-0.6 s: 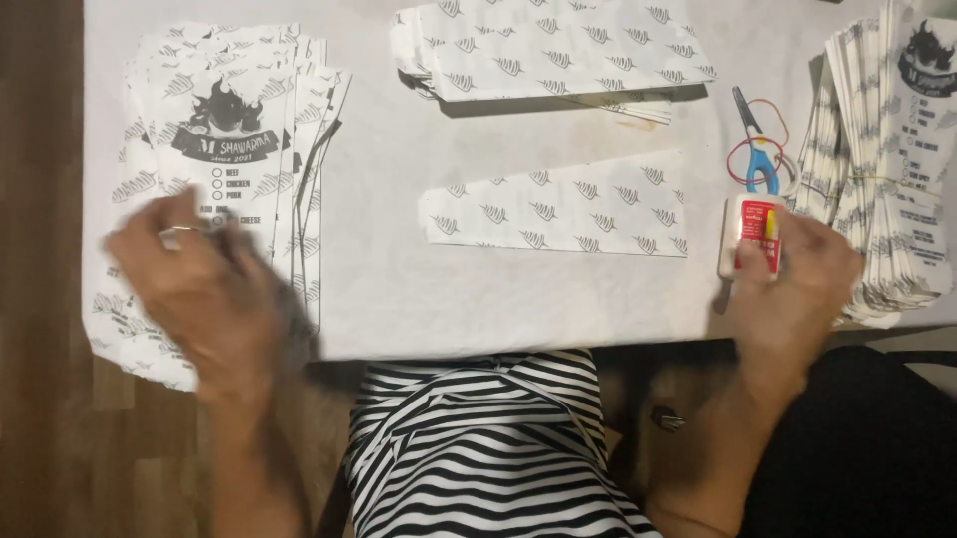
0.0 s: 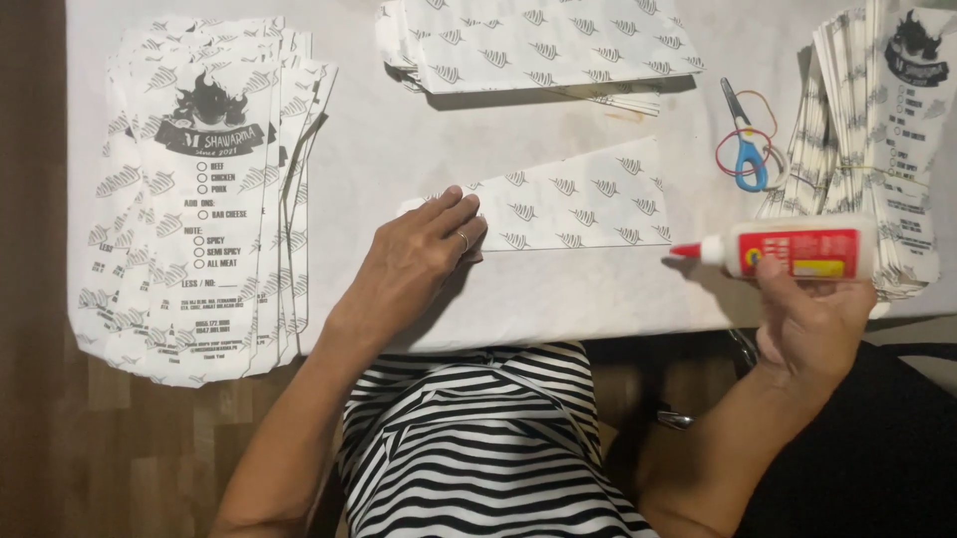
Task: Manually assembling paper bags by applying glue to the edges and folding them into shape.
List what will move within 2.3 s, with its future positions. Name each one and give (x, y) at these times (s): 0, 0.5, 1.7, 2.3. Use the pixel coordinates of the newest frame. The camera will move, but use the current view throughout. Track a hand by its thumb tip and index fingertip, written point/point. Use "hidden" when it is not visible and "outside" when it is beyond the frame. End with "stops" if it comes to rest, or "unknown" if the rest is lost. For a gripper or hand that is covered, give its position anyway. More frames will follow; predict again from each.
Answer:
white glue bottle with red label: (790, 250) (638, 247) (646, 241) (486, 233)
folded patterned paper wrapper: (538, 206) (545, 203) (548, 196) (550, 179)
left hand: (476, 243)/(479, 223) (466, 206)/(455, 207) (459, 191)/(452, 195) (441, 179)/(446, 187)
right hand: (762, 258)/(796, 243) (605, 261)/(662, 236) (629, 241)/(682, 225) (462, 247)/(497, 220)

